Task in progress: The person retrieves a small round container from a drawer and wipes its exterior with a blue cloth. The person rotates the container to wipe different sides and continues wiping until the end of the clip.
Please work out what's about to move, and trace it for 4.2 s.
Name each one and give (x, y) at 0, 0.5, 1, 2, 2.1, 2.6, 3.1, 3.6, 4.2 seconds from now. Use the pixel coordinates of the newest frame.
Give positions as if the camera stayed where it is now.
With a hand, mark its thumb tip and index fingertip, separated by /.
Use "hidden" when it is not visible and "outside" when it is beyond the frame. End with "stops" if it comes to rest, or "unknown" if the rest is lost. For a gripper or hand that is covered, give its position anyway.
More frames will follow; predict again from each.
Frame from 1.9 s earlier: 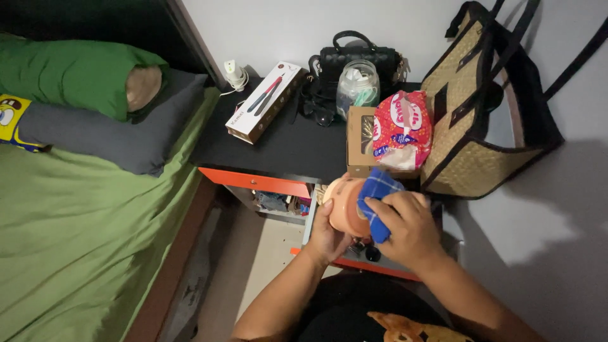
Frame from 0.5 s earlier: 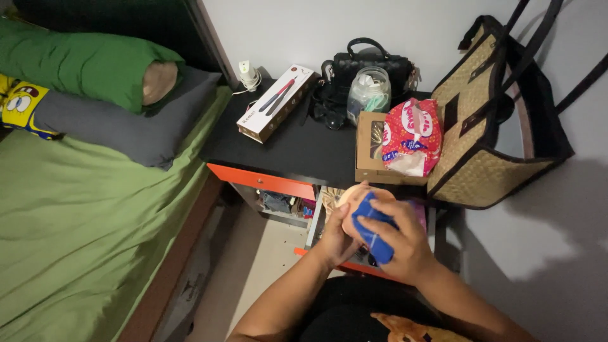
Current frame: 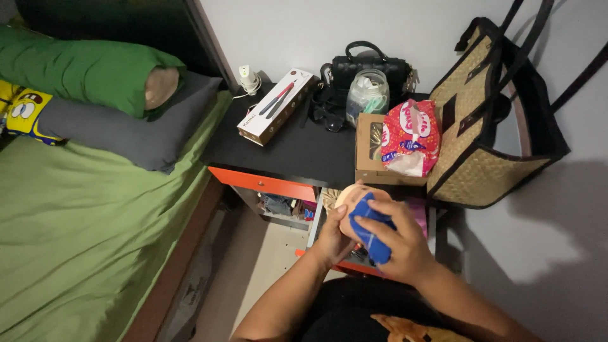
round peach container: (359, 209) (357, 208) (349, 200) (356, 209) (353, 207) (360, 204) (363, 213) (364, 211) (358, 206)
blue cloth: (371, 227) (379, 215) (386, 203) (383, 209) (379, 211) (365, 230) (383, 215) (377, 220) (371, 216)
left hand: (342, 204)/(358, 178) (341, 202)/(357, 177) (329, 198)/(341, 168) (341, 204)/(360, 180) (338, 203)/(356, 178) (342, 202)/(370, 186) (352, 212)/(368, 182) (351, 215)/(375, 199) (343, 197)/(376, 190)
right hand: (360, 235)/(357, 219) (368, 223)/(367, 205) (391, 219)/(377, 194) (377, 221)/(375, 197) (368, 224)/(371, 199) (355, 247)/(352, 224) (366, 227)/(370, 200) (361, 236)/(362, 210) (362, 235)/(356, 209)

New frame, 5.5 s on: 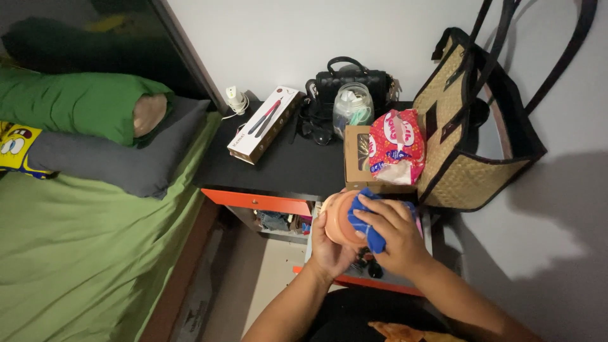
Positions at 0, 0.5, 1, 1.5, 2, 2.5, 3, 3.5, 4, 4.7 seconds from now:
round peach container: (347, 219) (340, 212) (335, 210) (336, 211) (331, 210) (330, 211) (337, 215) (334, 213) (341, 217) (343, 218)
blue cloth: (367, 219) (358, 229) (356, 237) (366, 221) (363, 228) (360, 238) (369, 222) (358, 241) (369, 222) (363, 228)
left hand: (316, 201)/(346, 188) (314, 206)/(348, 196) (308, 204)/(330, 194) (302, 202)/(336, 192) (306, 207)/(320, 194) (305, 209)/(318, 193) (312, 212)/(327, 190) (310, 210)/(325, 194) (318, 213)/(336, 193) (320, 212)/(339, 194)
right hand: (357, 234)/(354, 213) (356, 243)/(346, 226) (351, 255)/(343, 234) (357, 235)/(356, 219) (360, 240)/(353, 219) (353, 251)/(347, 234) (360, 230)/(359, 216) (354, 255)/(346, 236) (363, 232)/(358, 213) (360, 239)/(354, 221)

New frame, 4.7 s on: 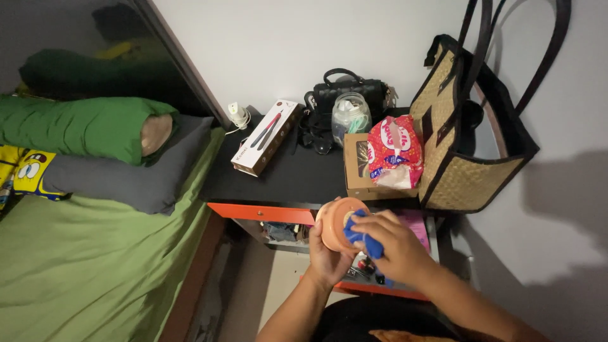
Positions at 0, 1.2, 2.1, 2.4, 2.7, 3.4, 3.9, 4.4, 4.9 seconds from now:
round peach container: (344, 224) (346, 228) (347, 231) (347, 230) (347, 230) (348, 231) (349, 235) (347, 230) (349, 237)
blue cloth: (363, 234) (365, 228) (364, 229) (359, 243) (357, 244) (357, 246) (362, 231) (352, 250) (359, 235)
left hand: (320, 220)/(339, 201) (325, 221)/(343, 206) (328, 223)/(348, 208) (327, 223)/(346, 208) (327, 224)/(348, 210) (328, 224)/(348, 210) (330, 226)/(351, 213) (325, 223)/(346, 210) (331, 228)/(353, 217)
right hand: (360, 245)/(354, 227) (364, 239)/(356, 220) (361, 241)/(353, 222) (352, 259)/(346, 241) (352, 260)/(345, 240) (349, 261)/(343, 245) (359, 243)/(351, 225) (345, 268)/(338, 251) (354, 248)/(346, 230)

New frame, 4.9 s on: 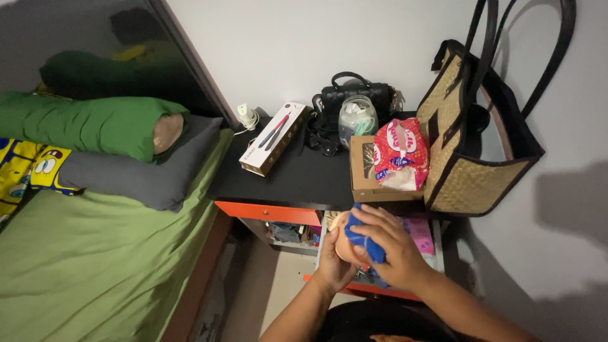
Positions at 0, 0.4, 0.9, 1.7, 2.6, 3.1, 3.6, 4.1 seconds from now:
round peach container: (353, 237) (353, 239) (353, 238) (352, 231) (344, 225) (340, 224) (341, 222) (352, 230)
blue cloth: (364, 235) (360, 241) (358, 247) (356, 255) (357, 252) (358, 252) (363, 243) (376, 226)
left hand: (337, 228)/(358, 218) (341, 229)/(363, 223) (340, 231)/(362, 215) (329, 224)/(366, 225) (316, 218)/(353, 214) (313, 218)/(347, 212) (313, 216)/(345, 207) (325, 221)/(352, 205)
right hand: (359, 247)/(352, 230) (352, 256)/(347, 234) (349, 261)/(342, 245) (348, 277)/(338, 268) (355, 269)/(345, 262) (350, 269)/(341, 255) (356, 260)/(350, 249) (373, 232)/(369, 221)

